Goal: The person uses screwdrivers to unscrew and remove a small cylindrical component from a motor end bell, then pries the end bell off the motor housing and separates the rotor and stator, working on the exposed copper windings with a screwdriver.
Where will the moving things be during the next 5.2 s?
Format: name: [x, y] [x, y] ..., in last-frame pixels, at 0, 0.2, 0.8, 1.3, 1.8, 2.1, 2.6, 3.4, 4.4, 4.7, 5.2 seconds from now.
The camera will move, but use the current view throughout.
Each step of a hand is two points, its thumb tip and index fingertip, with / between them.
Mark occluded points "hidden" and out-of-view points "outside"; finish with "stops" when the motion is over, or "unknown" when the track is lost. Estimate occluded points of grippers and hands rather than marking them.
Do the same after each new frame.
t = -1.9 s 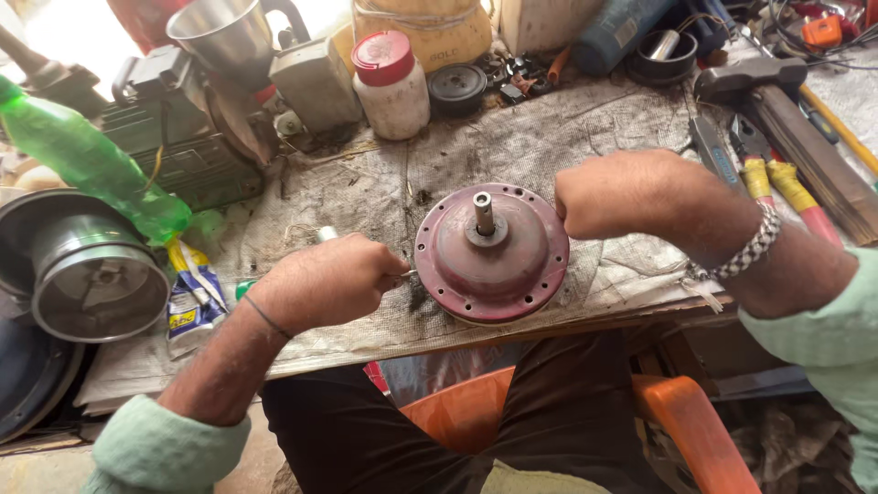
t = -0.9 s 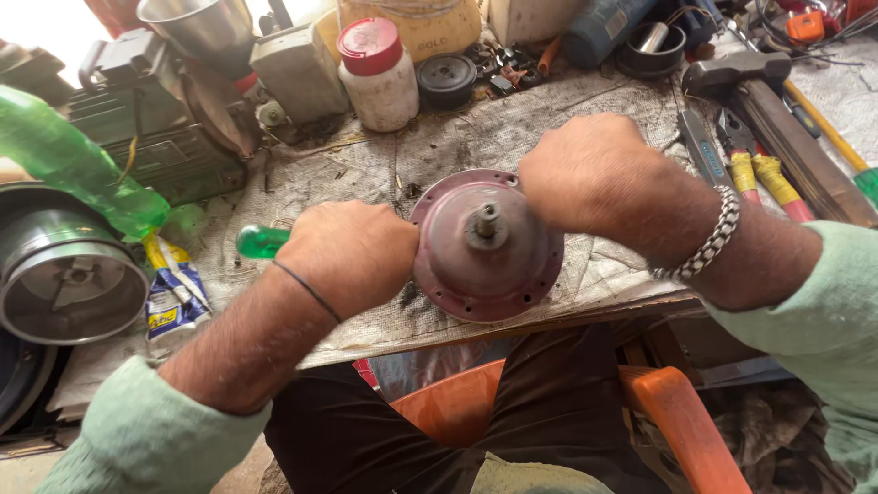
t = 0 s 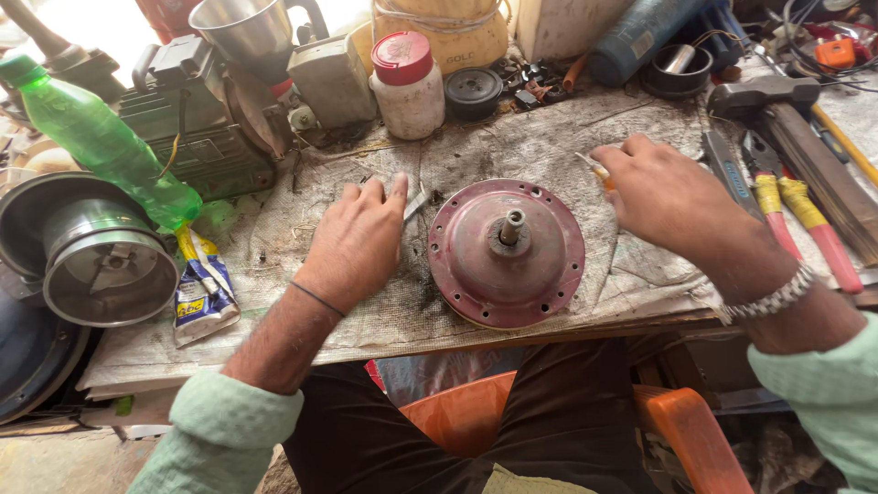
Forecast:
maroon motor end bell with copper-wound stator and shaft: [506, 254] [506, 254] [521, 253] [519, 243] [408, 234] [423, 245] [439, 264] [483, 267] [450, 240] [488, 253] [477, 254]
round motor housing with rotor ring and bearing: hidden hidden hidden hidden [510, 261] [512, 262] [554, 204] [559, 180] [561, 181] [562, 176] [578, 160]
green-handled screwdriver: [410, 207] [403, 216] [374, 255] stops
yellow tester screwdriver: [598, 170] [612, 199] [612, 199] [612, 199] [612, 199] [612, 199] [612, 199] [612, 199] hidden hidden hidden
left hand: [384, 234]/[400, 176] [444, 267]/[432, 157] [564, 234]/[478, 167] [534, 206]/[470, 167] [342, 166]/[411, 185] [357, 170]/[440, 195] [372, 195]/[464, 208] [418, 205]/[491, 216] [458, 276]/[403, 205] [495, 293]/[462, 232] [481, 299]/[442, 233]
right hand: [614, 191]/[602, 158] [589, 225]/[572, 178] [570, 296]/[553, 183] [577, 285]/[564, 161] [545, 336]/[537, 265] [531, 332]/[527, 295] [559, 267]/[568, 230] [469, 340]/[529, 212] [560, 247]/[570, 206] [572, 240]/[580, 207] [597, 217]/[608, 180]

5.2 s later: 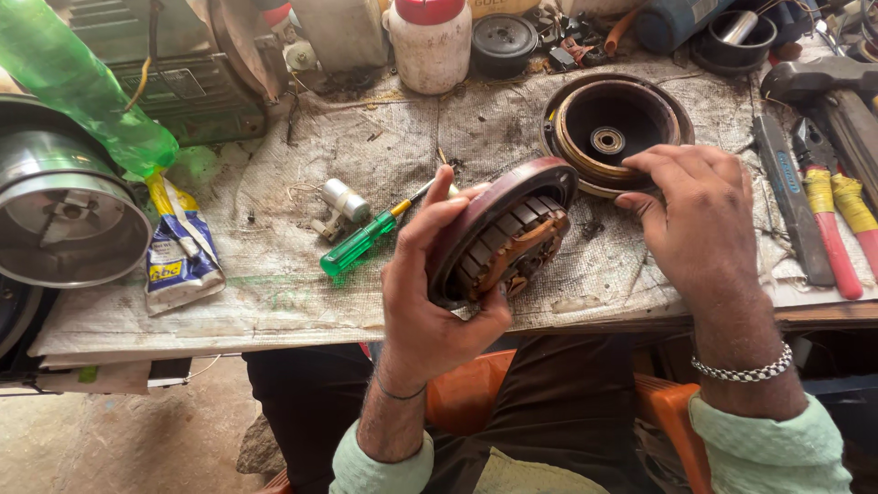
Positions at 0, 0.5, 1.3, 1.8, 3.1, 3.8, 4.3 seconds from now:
maroon motor end bell with copper-wound stator and shaft: [503, 236] [480, 226] [485, 233] stops
yellow tester screwdriver: hidden [692, 183] [729, 159] stops
left hand: [493, 281]/[461, 207] [468, 282]/[420, 192] [448, 285]/[430, 208] [437, 289]/[436, 220] [442, 293]/[438, 220] [466, 300]/[461, 231] [465, 298]/[462, 229]
right hand: [617, 199]/[635, 159] [696, 198]/[740, 148] [493, 316]/[522, 214] [522, 298]/[567, 222] [502, 304]/[551, 201] [489, 319]/[556, 194] [507, 296]/[519, 239]

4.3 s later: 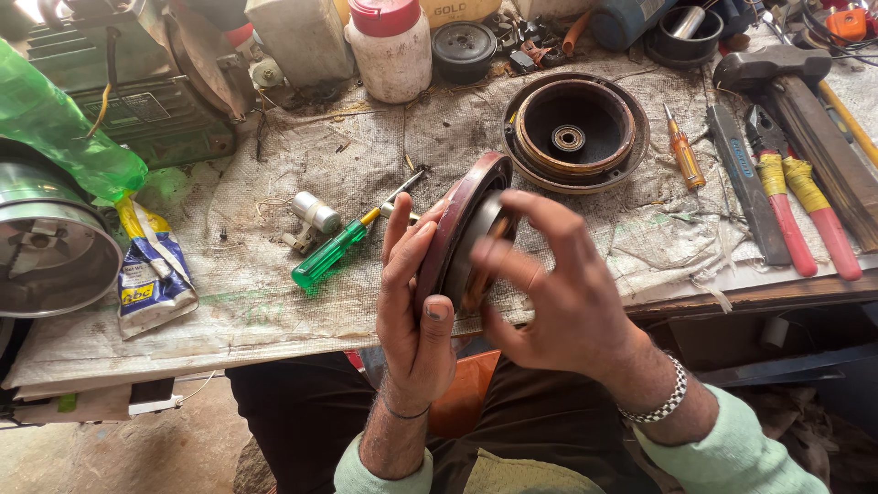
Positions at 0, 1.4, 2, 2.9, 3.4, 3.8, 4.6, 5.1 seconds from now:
maroon motor end bell with copper-wound stator and shaft: [461, 236] [473, 240] [465, 238] [454, 235] [453, 212] [482, 226] stops
left hand: [437, 301]/[431, 234] [447, 303]/[441, 235] [434, 299]/[432, 233] [458, 280]/[390, 217] [423, 235]/[370, 176] [457, 229]/[413, 171] [486, 277]/[429, 206] [429, 245]/[422, 222]
right hand: [485, 297]/[488, 240] [481, 294]/[503, 228] [467, 320]/[523, 196] [472, 311]/[528, 202] [515, 239]/[536, 172] [545, 245]/[551, 191] [534, 246]/[542, 203] [544, 249]/[557, 222]

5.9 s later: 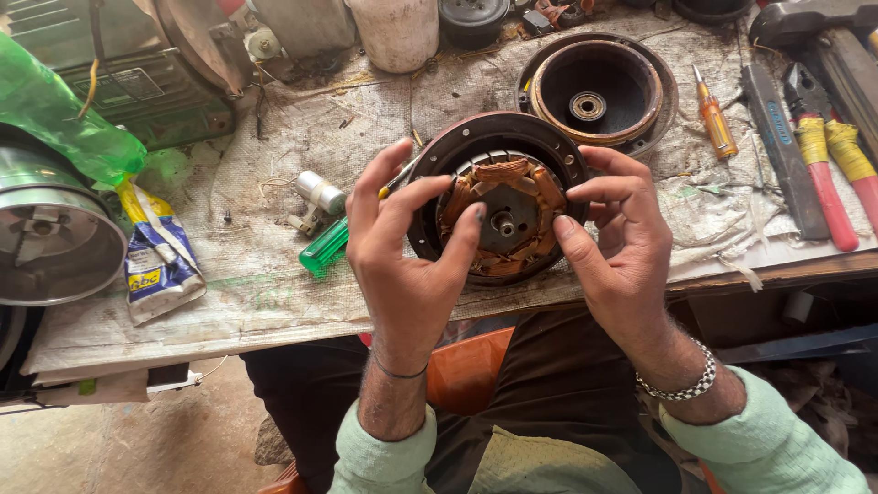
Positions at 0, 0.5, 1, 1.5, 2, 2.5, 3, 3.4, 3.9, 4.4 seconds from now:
left hand: [472, 211]/[448, 186] [481, 204]/[470, 181] [464, 204]/[465, 179] [447, 222]/[435, 184] [464, 274]/[462, 175] [461, 264]/[457, 170] [453, 257]/[460, 178] [461, 261]/[459, 177] [455, 251]/[453, 172] [466, 232]/[430, 154]
right hand: [560, 223]/[573, 198] [549, 222]/[580, 189] [567, 223]/[582, 198] [570, 226]/[582, 201] [569, 233]/[595, 186] unknown

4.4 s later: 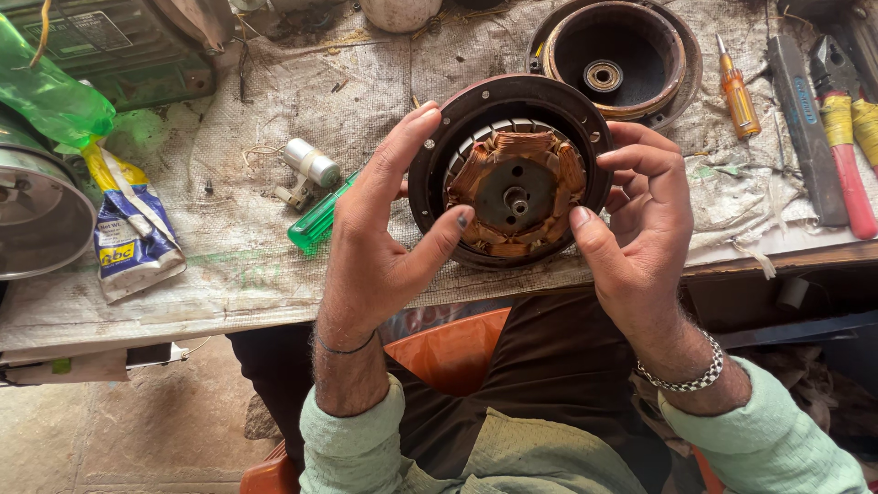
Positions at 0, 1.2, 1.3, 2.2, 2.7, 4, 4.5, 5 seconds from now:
yellow tester screwdriver: [737, 92] [737, 92] [737, 92] [810, 82] [689, 195] [656, 201] [650, 194] [635, 181]
left hand: [466, 210]/[430, 124] [500, 266]/[470, 138] [505, 270]/[477, 138] [526, 279]/[487, 142] [532, 281]/[492, 140] stops
right hand: [578, 214]/[608, 167] [562, 238]/[558, 208] [655, 176]/[654, 155] [782, 152]/[810, 127] [655, 211]/[719, 160] [626, 212]/[699, 176] [622, 206]/[686, 165] [614, 198]/[676, 138]

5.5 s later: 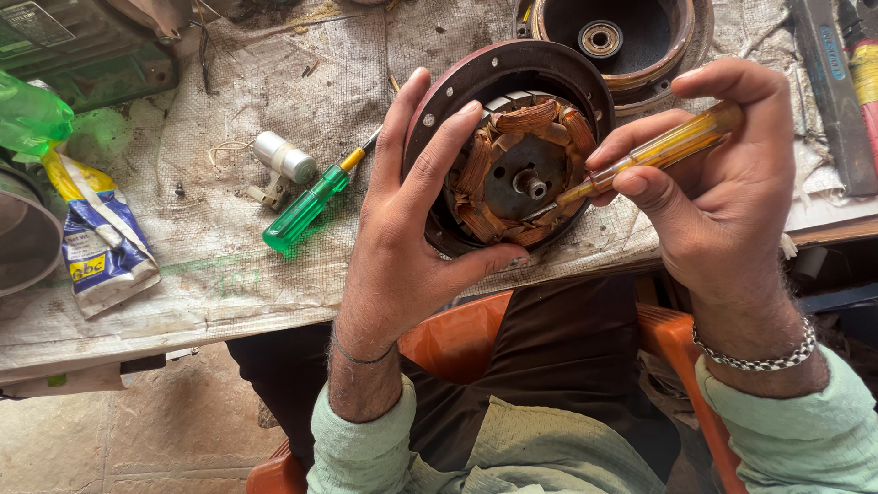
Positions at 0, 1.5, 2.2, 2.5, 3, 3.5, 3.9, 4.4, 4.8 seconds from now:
yellow tester screwdriver: [642, 156] [659, 233] [671, 244] [638, 220] [611, 219] [640, 202] [647, 198] [650, 181] [655, 183]
right hand: [619, 171]/[687, 99] [607, 229]/[642, 168] [612, 233]/[613, 215] [589, 213]/[611, 179] [553, 211]/[567, 178] [546, 205]/[564, 151] [555, 198]/[575, 152] [577, 196]/[602, 157] [583, 195]/[606, 158]

